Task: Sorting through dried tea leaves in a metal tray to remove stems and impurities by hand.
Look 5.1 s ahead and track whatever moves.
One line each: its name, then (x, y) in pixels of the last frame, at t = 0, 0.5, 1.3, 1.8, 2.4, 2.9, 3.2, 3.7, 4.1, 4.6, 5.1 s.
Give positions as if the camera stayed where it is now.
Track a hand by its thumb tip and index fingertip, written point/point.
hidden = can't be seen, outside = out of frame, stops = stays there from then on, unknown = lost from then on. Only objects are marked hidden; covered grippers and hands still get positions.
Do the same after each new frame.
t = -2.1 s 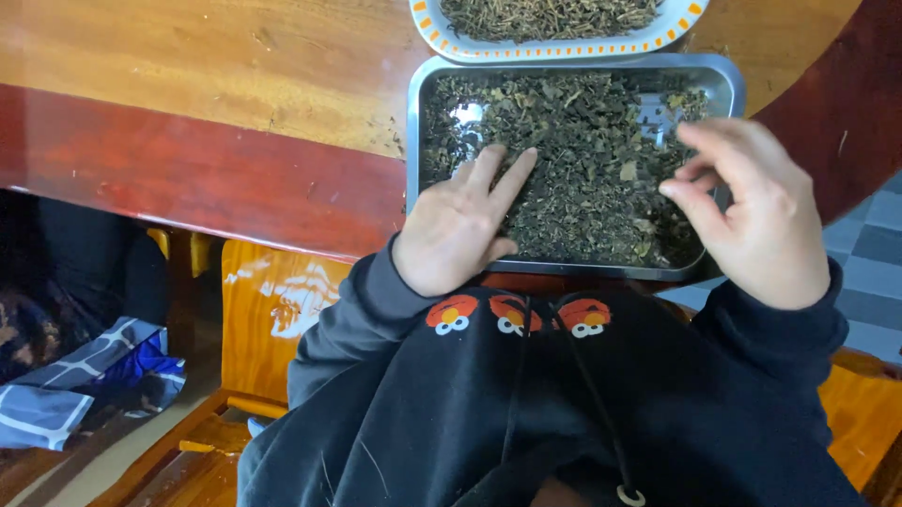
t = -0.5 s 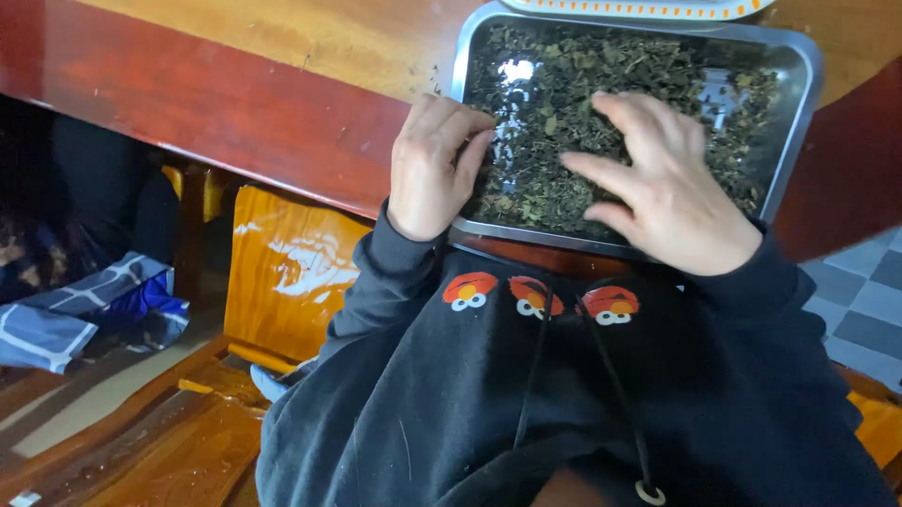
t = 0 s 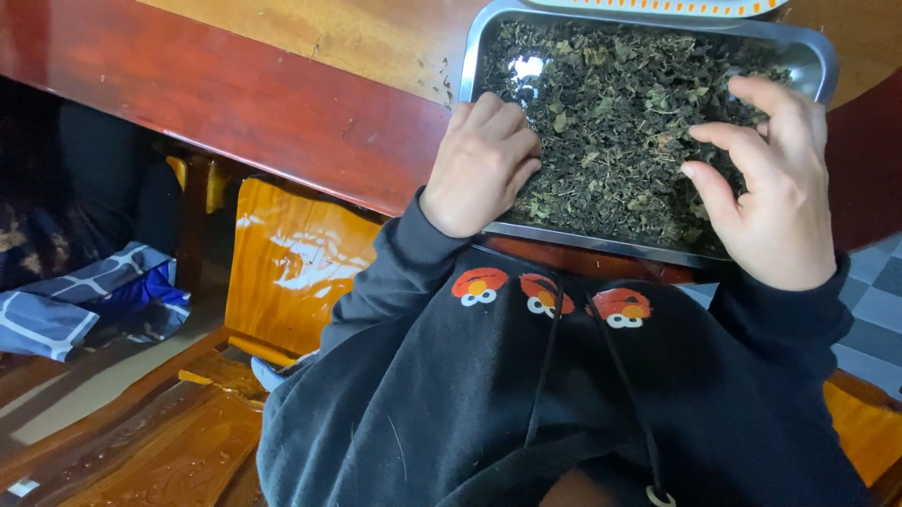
pile of dried tea leaves: (620, 138) (620, 138) (620, 138) (620, 138) (620, 138) (620, 138) (620, 138) (620, 138) (620, 138) (649, 148) (623, 132)
thin tea stem: hidden hidden (665, 141) (666, 141) (583, 183) (607, 184) (610, 176) hidden hidden hidden hidden
left hand: (538, 157)/(527, 152) (518, 137)/(519, 140) (538, 134)/(531, 144) (535, 136)/(535, 143) (575, 171)/(571, 176) (599, 176)/(593, 182) (608, 172)/(599, 181) (625, 40)/outside (568, 96)/(584, 97) (634, 111)/(633, 113) (564, 96)/(574, 107)
right hand: (687, 155)/(702, 128) (691, 165)/(702, 138) (676, 150)/(682, 124) (673, 135)/(681, 142) (591, 174)/(602, 176) (612, 166)/(619, 170) (608, 166)/(614, 166) (699, 153)/(711, 132) (661, 146)/(664, 119) (698, 147)/(706, 124) (681, 131)/(685, 147)

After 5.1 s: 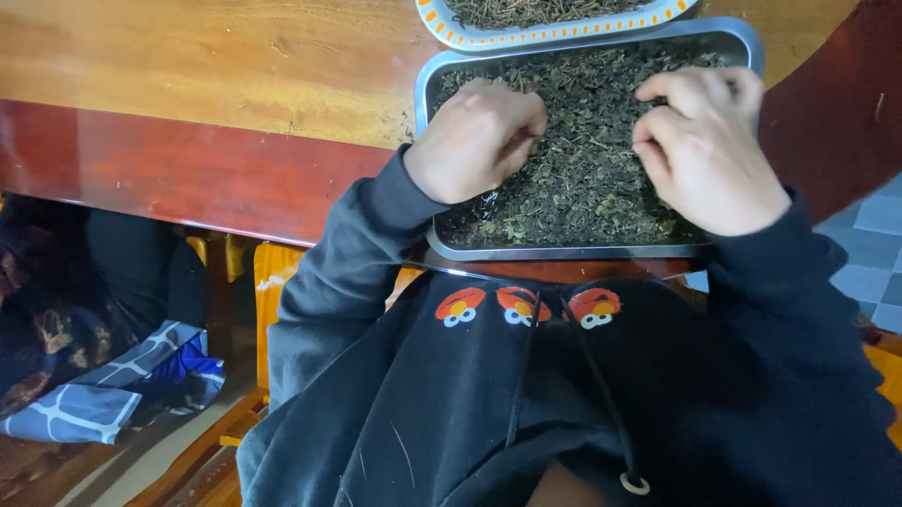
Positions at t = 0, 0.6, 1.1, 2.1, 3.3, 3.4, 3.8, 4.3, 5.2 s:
left hand: (518, 130)/(528, 139) (504, 139)/(514, 153) (553, 120)/(555, 113) (537, 170)/(528, 153) (524, 205)/(552, 158) (519, 200)/(542, 171) (492, 177)/(497, 169) (513, 237)/(518, 127) (487, 227)/(484, 150)
right hand: (638, 138)/(646, 151) (641, 40)/(638, 39) (603, 146)/(613, 151) (674, 135)/(665, 123) (684, 135)/(688, 127) (678, 135)/(681, 132) (656, 54)/(666, 57) (636, 218)/(616, 93) (675, 232)/(659, 147)

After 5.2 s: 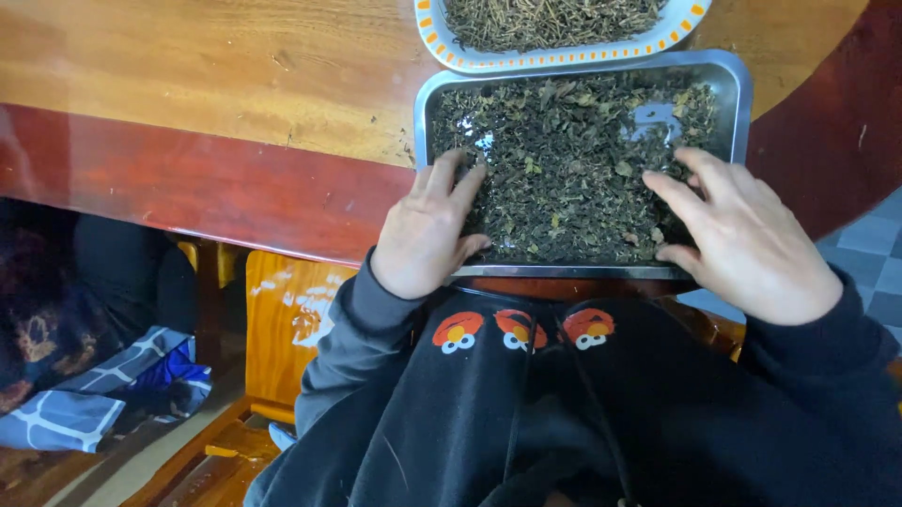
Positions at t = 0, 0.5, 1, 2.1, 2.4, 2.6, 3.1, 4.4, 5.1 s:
pile of dried tea leaves: (571, 172) (562, 158) (559, 177) (565, 182) (573, 172) (579, 174) (566, 179) (553, 187) (561, 178)
left hand: (483, 243)/(482, 168) (543, 238)/(542, 150) (493, 168)/(466, 118) (479, 267)/(484, 164) (556, 267)/(590, 170) (549, 227)/(572, 169) (507, 183)/(519, 156) (489, 191)/(502, 168) (501, 198)/(510, 184)
right hand: (666, 252)/(652, 171) (590, 213)/(582, 151) (652, 181)/(661, 114) (679, 251)/(628, 172) (630, 221)/(607, 176) (637, 188)/(626, 149) (615, 205)/(621, 193) (596, 193)/(591, 179) (620, 201)/(613, 190)

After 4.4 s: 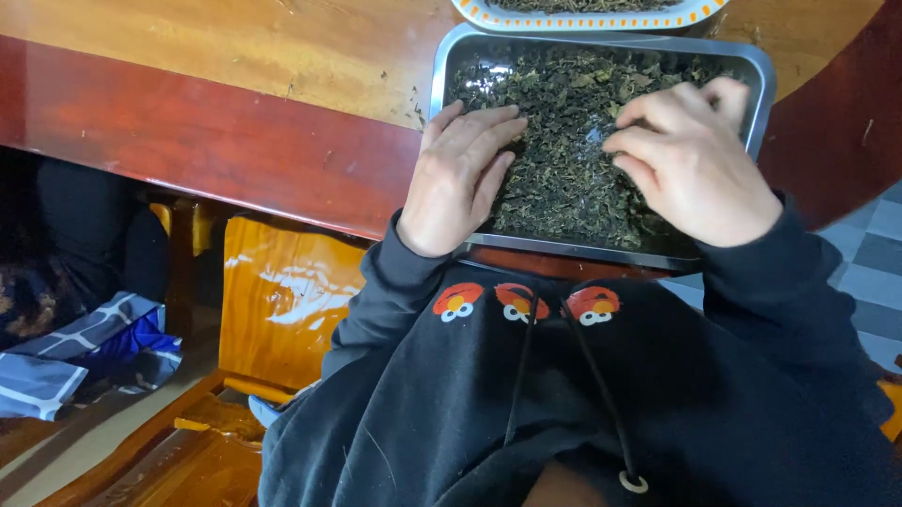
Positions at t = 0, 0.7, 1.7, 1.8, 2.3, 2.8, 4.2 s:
left hand: (507, 149)/(524, 124) (519, 156)/(530, 142) (511, 159)/(522, 145) (512, 160)/(523, 145) (517, 159)/(528, 145) (531, 165)/(540, 152) (540, 168)/(534, 170)
right hand: (612, 163)/(609, 148) (635, 172)/(629, 160) (631, 168)/(630, 158) (637, 166)/(637, 159) (602, 193)/(605, 189) unknown

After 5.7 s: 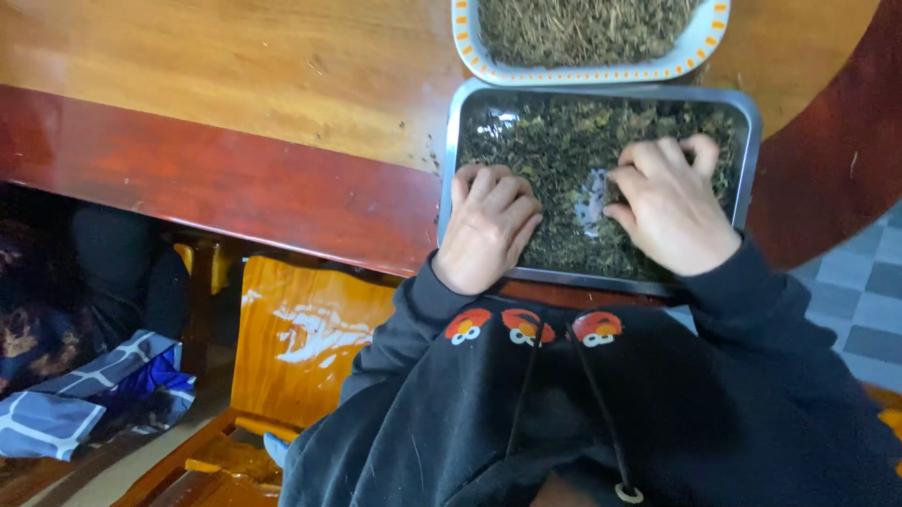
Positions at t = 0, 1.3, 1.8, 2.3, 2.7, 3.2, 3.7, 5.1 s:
right hand: (608, 214)/(616, 182) (673, 172)/(672, 166) (707, 120)/(707, 125) (630, 202)/(628, 179) (659, 203)/(663, 200) (633, 204)/(629, 198) (656, 195)/(659, 200) (623, 168)/(629, 166)

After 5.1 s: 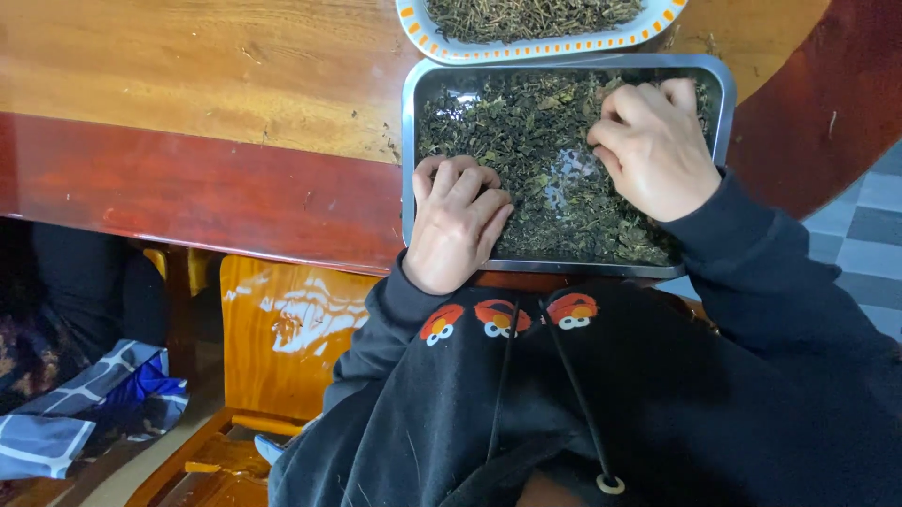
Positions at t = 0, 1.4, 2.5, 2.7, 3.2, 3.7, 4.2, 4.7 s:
small bunch of tea stems: hidden (665, 152) (674, 160) (698, 154) (683, 136) (669, 153) (705, 148) (693, 155)
left hand: (512, 197)/(504, 201) (589, 184)/(582, 179) (550, 192)/(541, 190) (530, 185)/(519, 187) (560, 188)/(584, 181) (584, 157)/(588, 154) (567, 147)/(580, 141) (577, 175)/(579, 185)
right hand: (594, 144)/(599, 142) (671, 145)/(685, 146) (672, 170)/(674, 151) (698, 161)/(691, 144) (689, 162)/(681, 107) (677, 183)/(669, 135) (710, 177)/(708, 128) (699, 181)/(694, 137)

